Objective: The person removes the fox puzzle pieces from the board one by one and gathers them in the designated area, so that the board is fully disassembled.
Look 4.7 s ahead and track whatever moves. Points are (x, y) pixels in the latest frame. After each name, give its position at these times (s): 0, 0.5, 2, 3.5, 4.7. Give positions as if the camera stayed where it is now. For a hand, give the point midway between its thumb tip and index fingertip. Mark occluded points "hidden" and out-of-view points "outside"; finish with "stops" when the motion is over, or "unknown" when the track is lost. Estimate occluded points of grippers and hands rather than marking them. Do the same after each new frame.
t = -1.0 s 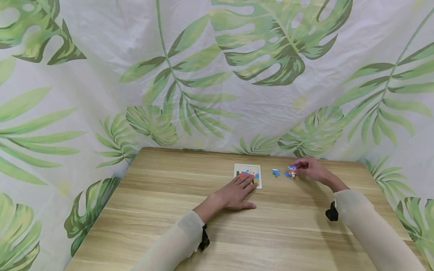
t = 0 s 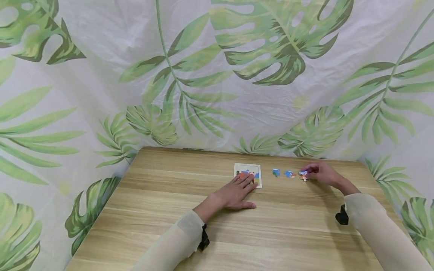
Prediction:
right hand: (294, 173) (294, 174) (289, 167) (250, 167) (235, 169)

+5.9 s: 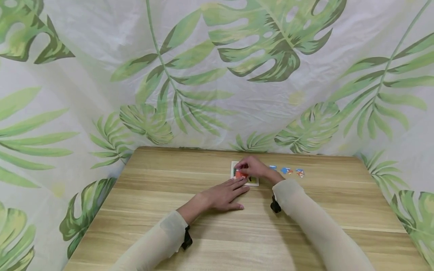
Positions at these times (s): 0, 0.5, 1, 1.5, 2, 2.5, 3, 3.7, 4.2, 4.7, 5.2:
dark green and orange puzzle piece: (237, 172) (237, 172) (238, 172) (238, 172) (240, 170) (246, 170) (253, 172) (265, 176) (273, 178) stops
right hand: (229, 169) (229, 169) (229, 168) (230, 168) (231, 165) (237, 165) (244, 168) (256, 172) (264, 174) (267, 176) (267, 177)

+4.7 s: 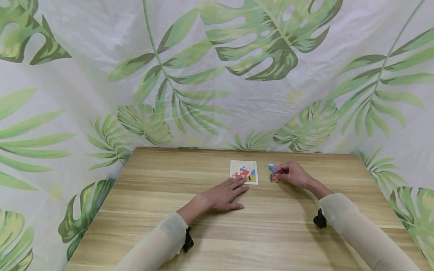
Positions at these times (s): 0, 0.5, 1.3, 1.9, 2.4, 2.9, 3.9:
right hand: (266, 175) (266, 176) (265, 175) (250, 170) (240, 168) stops

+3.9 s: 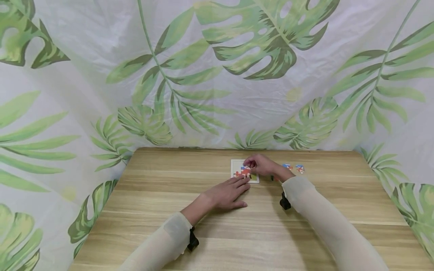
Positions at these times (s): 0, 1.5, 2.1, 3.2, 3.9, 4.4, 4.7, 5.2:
orange puzzle piece with blue top: (245, 170) (245, 170) (248, 168) (265, 171) (277, 174) (284, 178) (288, 179) (289, 179)
right hand: (239, 168) (238, 165) (240, 164) (256, 166) (268, 170) (276, 173) (280, 173) (281, 174)

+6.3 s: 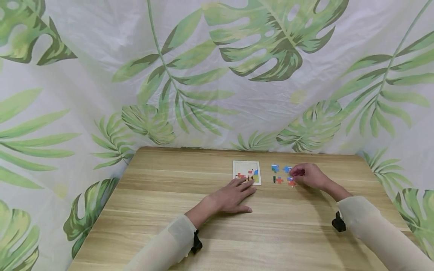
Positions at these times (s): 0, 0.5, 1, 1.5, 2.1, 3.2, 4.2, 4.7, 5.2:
right hand: (282, 176) (272, 173) (260, 170) (249, 168) stops

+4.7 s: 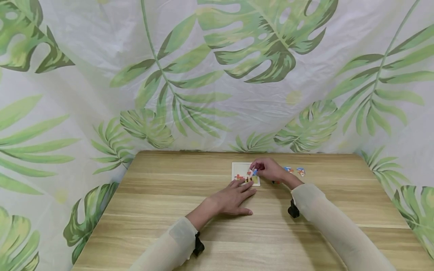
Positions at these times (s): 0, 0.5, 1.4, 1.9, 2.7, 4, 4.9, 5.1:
blue, white and green puzzle piece: (253, 173) (253, 173) (254, 173) (254, 169) (270, 175) (299, 180) (305, 182) (305, 182)
right hand: (245, 170) (245, 170) (244, 171) (246, 166) (261, 172) (290, 177) (296, 179) (296, 179)

